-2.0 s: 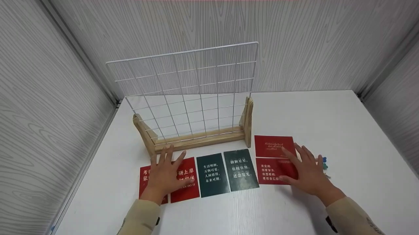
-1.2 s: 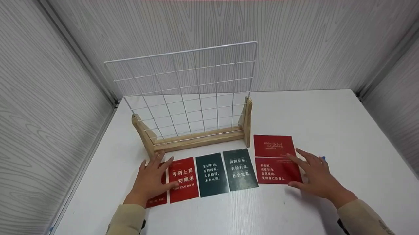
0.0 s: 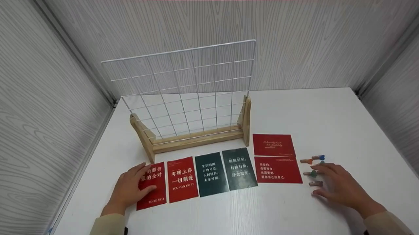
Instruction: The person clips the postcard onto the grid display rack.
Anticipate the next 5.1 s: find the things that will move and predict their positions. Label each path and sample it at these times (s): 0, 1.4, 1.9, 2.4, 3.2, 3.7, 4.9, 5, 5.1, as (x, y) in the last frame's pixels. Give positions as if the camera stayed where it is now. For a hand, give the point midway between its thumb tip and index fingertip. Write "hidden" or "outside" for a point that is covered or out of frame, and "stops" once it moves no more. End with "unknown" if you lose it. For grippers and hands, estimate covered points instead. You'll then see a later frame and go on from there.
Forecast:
red postcard reading 考的都会 蒙的全对: (151, 186) (151, 186) (150, 188) (144, 183) (151, 170) (155, 160) (158, 137) (157, 136) (156, 134)
wooden clip with pink decoration: (316, 184) (315, 185) (316, 185) (315, 176) (300, 164) (287, 154) (244, 131) (239, 130) (236, 129)
left hand: (151, 173) (141, 171) (138, 168) (132, 167) (139, 157) (142, 148) (142, 127) (142, 126) (141, 124)
right hand: (309, 177) (314, 183) (315, 183) (312, 173) (298, 160) (285, 149) (240, 128) (237, 126) (233, 124)

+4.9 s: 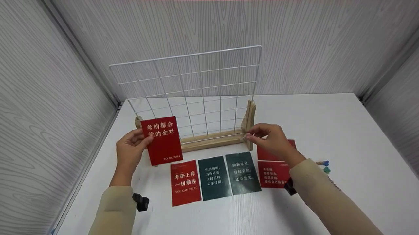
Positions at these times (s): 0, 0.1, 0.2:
wooden clip with pink decoration: (248, 136) (243, 134) (240, 133)

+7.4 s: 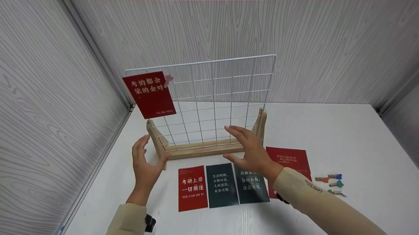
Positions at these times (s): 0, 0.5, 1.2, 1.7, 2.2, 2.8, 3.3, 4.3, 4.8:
red postcard reading 考研上岸 一切顺遂: (192, 188) (192, 188) (192, 188) (192, 188) (192, 188) (192, 188) (192, 189) (191, 189) (192, 176)
wooden clip with green decoration: hidden hidden hidden hidden hidden hidden (326, 193) (321, 191) (315, 179)
left hand: (157, 141) (177, 159) (187, 168) (186, 170) (185, 171) (185, 170) (183, 169) (182, 169) (179, 158)
right hand: (222, 139) (243, 151) (262, 159) (280, 163) (299, 165) (315, 174) (320, 185) (319, 189) (311, 178)

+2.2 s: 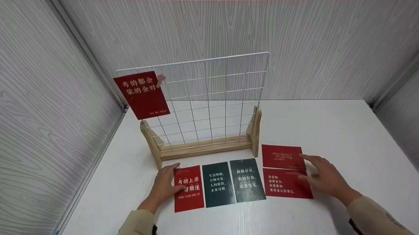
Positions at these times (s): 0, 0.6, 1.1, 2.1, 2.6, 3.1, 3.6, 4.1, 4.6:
red postcard reading 考研上岸 一切顺遂: (189, 188) (189, 188) (188, 189) (188, 189) (188, 177) (189, 158) (189, 140) (187, 123) (187, 111)
wooden clip with green decoration: hidden hidden (322, 189) (317, 187) (311, 176) (300, 170) (283, 163) (268, 153) (250, 134)
left hand: (181, 171) (181, 170) (179, 169) (178, 169) (175, 159) (174, 143) (174, 127) (171, 111) (171, 100)
right hand: (295, 162) (310, 171) (316, 181) (314, 185) (307, 175) (298, 166) (281, 159) (266, 148) (249, 130)

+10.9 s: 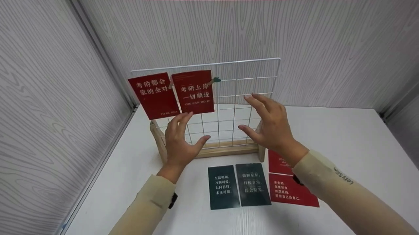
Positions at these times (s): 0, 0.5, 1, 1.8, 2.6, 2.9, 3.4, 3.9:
wooden clip with orange decoration: hidden hidden (323, 183) (323, 183) (323, 183) (324, 182) (321, 180) (314, 174)
left hand: (198, 120) (207, 142) (212, 157) (212, 170) stops
right hand: (240, 109) (263, 125) (284, 136) (311, 156) (321, 179) (319, 179) (313, 179) (307, 172)

